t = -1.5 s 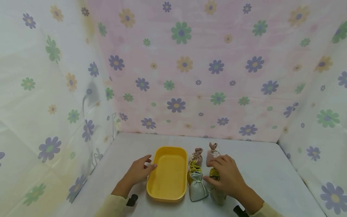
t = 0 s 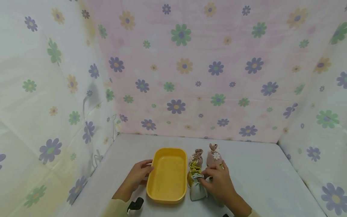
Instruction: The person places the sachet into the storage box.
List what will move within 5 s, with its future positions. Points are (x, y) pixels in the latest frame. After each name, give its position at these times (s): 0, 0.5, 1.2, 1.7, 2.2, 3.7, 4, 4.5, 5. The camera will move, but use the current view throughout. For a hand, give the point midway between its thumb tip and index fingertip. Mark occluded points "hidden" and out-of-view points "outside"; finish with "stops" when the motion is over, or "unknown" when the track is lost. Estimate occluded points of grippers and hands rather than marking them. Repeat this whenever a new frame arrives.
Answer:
pale green drawstring sachet: (197, 189) (197, 186) (194, 177) (193, 171) (184, 164) (165, 155) (164, 155) stops
right hand: (196, 178) (196, 177) (194, 167) (192, 162) (183, 155) (164, 147) (164, 147) (163, 148) (161, 149)

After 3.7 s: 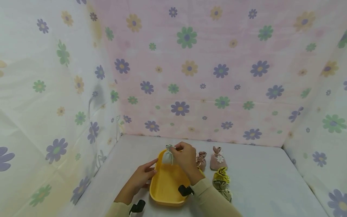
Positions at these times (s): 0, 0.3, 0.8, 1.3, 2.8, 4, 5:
right hand: (168, 149) (167, 149) (166, 149) (165, 151) (175, 154) (211, 174) (215, 182)

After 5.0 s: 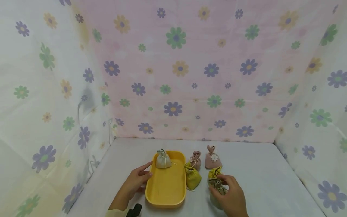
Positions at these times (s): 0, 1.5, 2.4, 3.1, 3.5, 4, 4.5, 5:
olive green drawstring sachet: (217, 195) (217, 198) (212, 193) (204, 189) (200, 187) (193, 184) (187, 181) (182, 178)
right hand: (210, 181) (213, 183) (210, 180) (202, 178) (198, 174) (193, 172) (186, 168) (181, 164)

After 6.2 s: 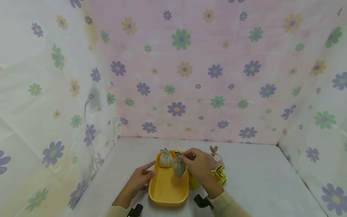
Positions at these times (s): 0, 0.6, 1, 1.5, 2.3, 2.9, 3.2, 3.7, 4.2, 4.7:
right hand: (177, 156) (174, 153) (175, 152) (176, 156) (177, 155) (184, 158) (185, 161) (185, 165) stops

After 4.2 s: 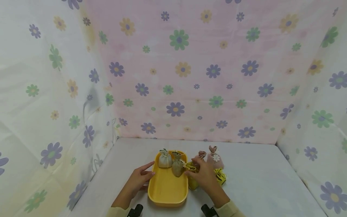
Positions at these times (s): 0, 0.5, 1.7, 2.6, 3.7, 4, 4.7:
yellow drawstring sachet: (193, 180) (193, 179) (193, 179) (193, 175) (175, 170) (170, 172) (164, 172)
right hand: (184, 166) (185, 166) (188, 169) (190, 164) (174, 159) (169, 162) (162, 163)

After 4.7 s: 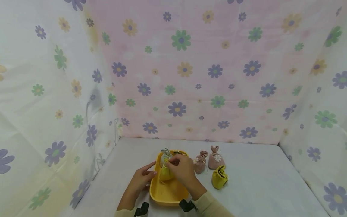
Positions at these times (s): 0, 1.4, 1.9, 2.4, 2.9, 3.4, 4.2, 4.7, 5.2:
right hand: (163, 162) (166, 166) (175, 165) (185, 163) (195, 163) (205, 165) (211, 170) stops

